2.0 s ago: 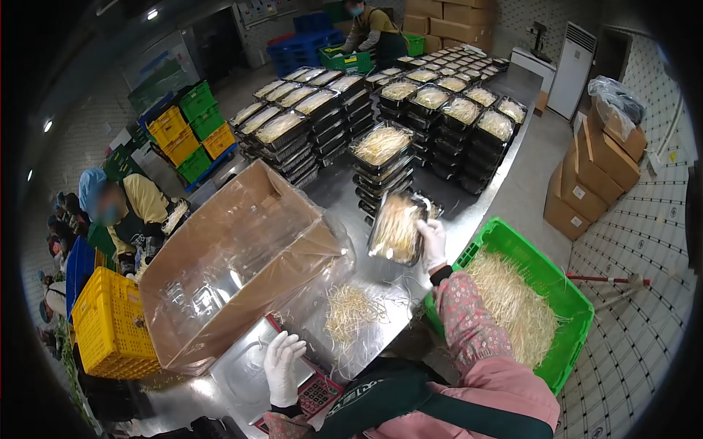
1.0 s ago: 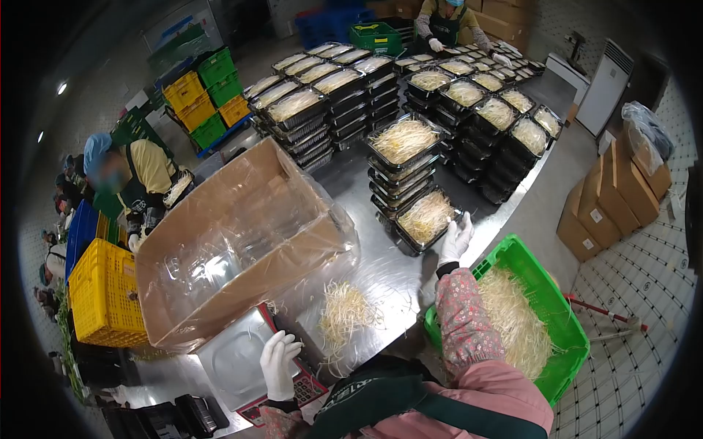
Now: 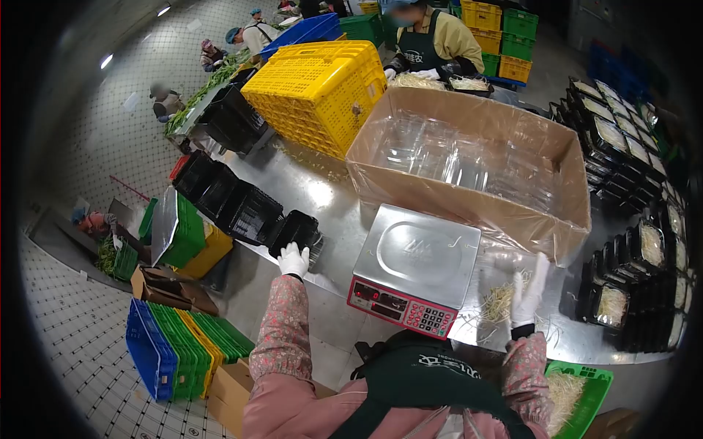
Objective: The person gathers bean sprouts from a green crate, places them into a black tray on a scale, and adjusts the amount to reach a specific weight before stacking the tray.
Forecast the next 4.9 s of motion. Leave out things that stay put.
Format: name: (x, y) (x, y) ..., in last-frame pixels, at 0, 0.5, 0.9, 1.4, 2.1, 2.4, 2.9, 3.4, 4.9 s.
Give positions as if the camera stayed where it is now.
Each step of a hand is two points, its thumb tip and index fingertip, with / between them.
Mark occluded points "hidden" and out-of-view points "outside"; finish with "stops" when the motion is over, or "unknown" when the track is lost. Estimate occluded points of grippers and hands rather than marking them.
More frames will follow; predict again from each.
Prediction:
open black plastic tray: (293, 233) (291, 226) (391, 179) (541, 285) (542, 298) stops
left hand: (306, 250)/(292, 242) (301, 239)/(295, 243) (392, 209)/(392, 204) (521, 300)/(543, 287) (553, 416)/(564, 408) (552, 415)/(562, 407) (559, 410)/(566, 402) outside outside
right hand: (520, 275)/(542, 255) (352, 275)/(351, 249) (449, 277)/(474, 257) (533, 419)/(550, 423) outside outside (538, 435)/outside outside outside

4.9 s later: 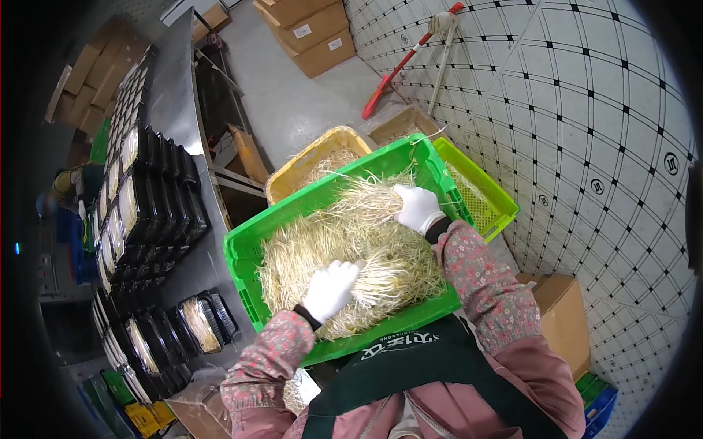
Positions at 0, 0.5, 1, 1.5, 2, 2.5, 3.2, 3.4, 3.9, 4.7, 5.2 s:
open black plastic tray: (263, 407) (263, 407) (263, 407) (263, 407) (263, 407) (265, 405) (257, 407) outside outside outside outside
bunch of bean sprouts: (370, 201) (397, 221) (380, 237) (380, 237) (362, 251) (376, 249) (275, 340) (254, 426) outside outside outside
left hand: (349, 286)/(360, 263) (388, 244)/(392, 189) (368, 239)/(374, 228) (340, 252)/(337, 231) (232, 357)/(221, 353) (270, 427)/(270, 432) (264, 433)/(261, 437) outside outside outside outside
right hand: (398, 208)/(395, 195) (408, 250)/(408, 196) (442, 212)/(441, 203) (381, 223)/(388, 193) (383, 269)/(380, 215) (393, 254)/(380, 214) (312, 335)/(258, 297) (273, 408)/(238, 402) outside outside outside

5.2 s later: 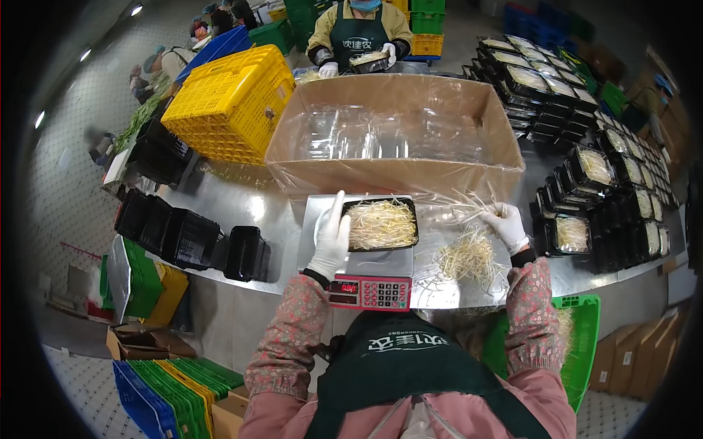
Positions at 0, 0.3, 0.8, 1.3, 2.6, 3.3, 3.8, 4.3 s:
left hand: (348, 219)/(342, 195) (302, 227)/(292, 207) (383, 233)/(375, 205) (338, 225)/(335, 203) (274, 235)/(272, 219) (300, 231)/(309, 217) (330, 237)/(312, 215) (386, 228)/(384, 211)
right hand: (482, 214)/(483, 216) (471, 241)/(484, 206) (411, 224)/(416, 220) (413, 224)/(421, 188) (384, 294)/(372, 277) (346, 252)/(348, 245) (463, 222)/(473, 209) (376, 225)/(387, 204)

